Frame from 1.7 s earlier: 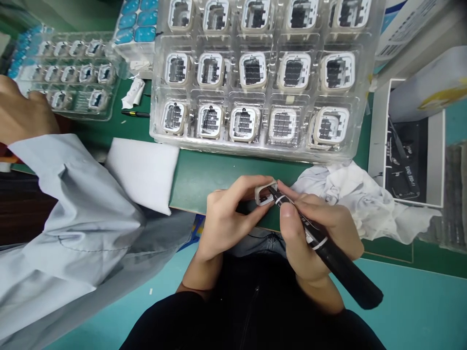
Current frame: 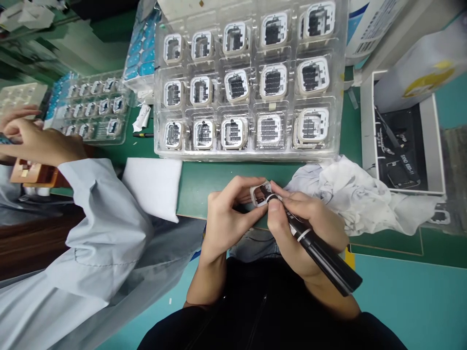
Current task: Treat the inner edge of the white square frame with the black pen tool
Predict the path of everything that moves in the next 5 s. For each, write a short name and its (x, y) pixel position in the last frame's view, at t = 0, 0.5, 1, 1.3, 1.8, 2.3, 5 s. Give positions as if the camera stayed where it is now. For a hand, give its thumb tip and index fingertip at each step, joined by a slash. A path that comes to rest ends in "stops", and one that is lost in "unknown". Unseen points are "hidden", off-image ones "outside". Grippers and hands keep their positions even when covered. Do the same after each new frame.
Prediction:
black marker pen: (314, 243) (316, 243) (318, 242) (316, 243) (323, 239) (323, 249) (347, 246)
white square frame: (260, 193) (260, 194) (260, 195) (260, 194) (259, 194) (257, 193) (269, 131)
white square frame: (312, 126) (312, 126) (312, 126) (312, 126) (312, 126) (312, 126) (257, 187)
left hand: (273, 204)/(265, 183) (278, 208)/(263, 183) (277, 208)/(265, 185) (275, 205)/(265, 183) (282, 215)/(262, 184) (280, 217)/(259, 183) (280, 209)/(264, 168)
right hand: (269, 202)/(272, 208) (272, 201)/(273, 208) (273, 199)/(274, 207) (271, 199)/(270, 205) (273, 199)/(280, 207) (266, 211)/(266, 209) (302, 207)/(313, 214)

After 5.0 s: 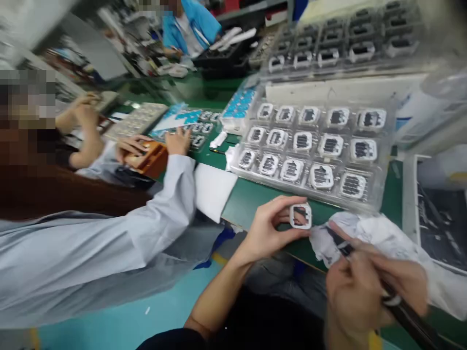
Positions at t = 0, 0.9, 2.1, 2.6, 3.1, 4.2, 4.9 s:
black marker pen: (383, 292) (366, 279) (348, 291) (350, 289) (355, 286) (357, 288) (360, 286)
white square frame: (301, 216) (307, 225) stops
left hand: (319, 240)/(309, 202) (311, 234)/(314, 215) (309, 233)/(313, 216) (311, 237)/(311, 215) (313, 238)/(311, 216) (322, 244)/(310, 216) (319, 242)/(311, 217)
right hand: (342, 243)/(349, 255) (321, 233)/(327, 238) (312, 235)/(311, 241) (311, 235)/(309, 236) (316, 235)/(316, 234) (316, 235)/(316, 237) (318, 234)/(324, 238)

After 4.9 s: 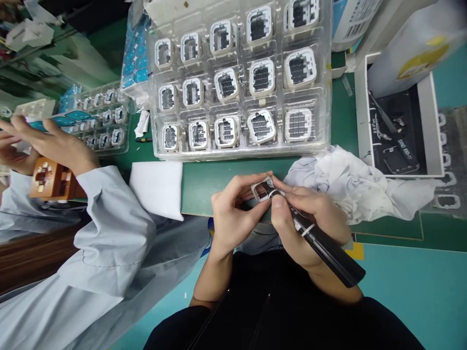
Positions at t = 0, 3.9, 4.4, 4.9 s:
black marker pen: (317, 238) hidden hidden (363, 256)
white square frame: (263, 189) (298, 118) stops
white square frame: (167, 98) (168, 74) (264, 170) (261, 175)
left hand: (281, 200)/(266, 178) (163, 87)/(156, 68) (270, 171)/(270, 159) (276, 191)/(255, 158)

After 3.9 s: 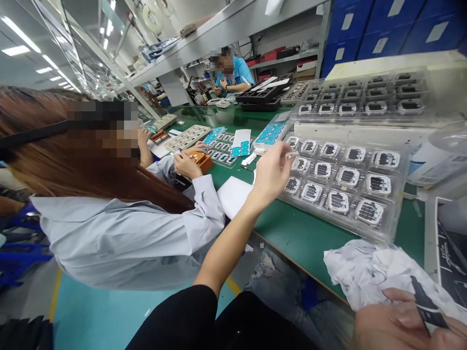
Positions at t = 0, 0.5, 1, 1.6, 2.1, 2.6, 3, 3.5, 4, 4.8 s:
black marker pen: hidden hidden (409, 340) (374, 297) (373, 295) (359, 298) (368, 289) (367, 294) (368, 297) (368, 292)
white square frame: (290, 156) (319, 230) (318, 231) (322, 239) stops
left hand: (288, 161)/(292, 155) (329, 233)/(328, 226) (329, 251)/(320, 219) (331, 254)/(330, 236) (328, 255)/(330, 237) (326, 255)/(327, 237) (328, 256)/(327, 237) stops

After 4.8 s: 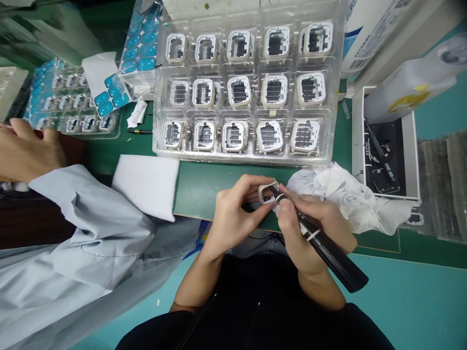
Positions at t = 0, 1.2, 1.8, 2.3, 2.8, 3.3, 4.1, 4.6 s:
black marker pen: (320, 240) (329, 243) (327, 254) (319, 261) (362, 260) (361, 265) (349, 248) (343, 239)
white square frame: (269, 193) (267, 192) (262, 192) (260, 192) (211, 123) (175, 86) (174, 91) (174, 91)
white square frame: (204, 92) (204, 92) (204, 92) (204, 92) (204, 92) (204, 92) (222, 122) (262, 193)
left hand: (280, 204)/(271, 184) (285, 212)/(269, 182) (280, 214)/(262, 182) (278, 216)/(258, 183) (229, 137)/(212, 99) (175, 86)/(175, 50) (250, 132)/(230, 107) (280, 232)/(270, 174)
right hand: (279, 198)/(285, 203) (282, 204)/(289, 208) (274, 216)/(280, 220) (276, 227)/(285, 227) (349, 225)/(326, 227) (350, 230)/(356, 229) unknown

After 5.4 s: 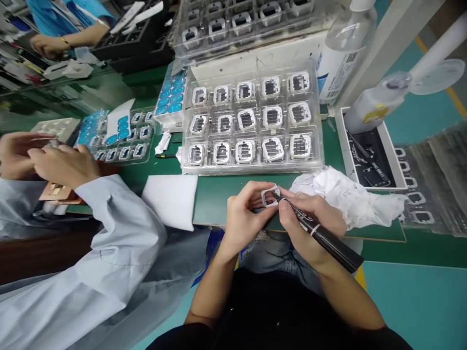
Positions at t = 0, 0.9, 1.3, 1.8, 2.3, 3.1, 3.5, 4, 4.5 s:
black marker pen: (319, 232) (316, 229) (307, 237) (310, 231) (312, 230) (312, 232) (315, 232) (323, 232) (319, 231)
left hand: (282, 205)/(274, 189) (277, 203)/(275, 189) (275, 203)/(273, 190) (277, 202)/(273, 191) (279, 203)/(274, 191) (280, 204)/(275, 190) (284, 207)/(274, 189) (289, 216)/(270, 188) (287, 207)/(275, 188)
right hand: (282, 202)/(284, 206) (281, 199)/(282, 204) (276, 202)/(273, 205) (277, 201)/(277, 204) (278, 200)/(280, 206) (278, 202)/(280, 206) (278, 203)/(281, 205) (281, 205)/(286, 206) (279, 203)/(283, 202)

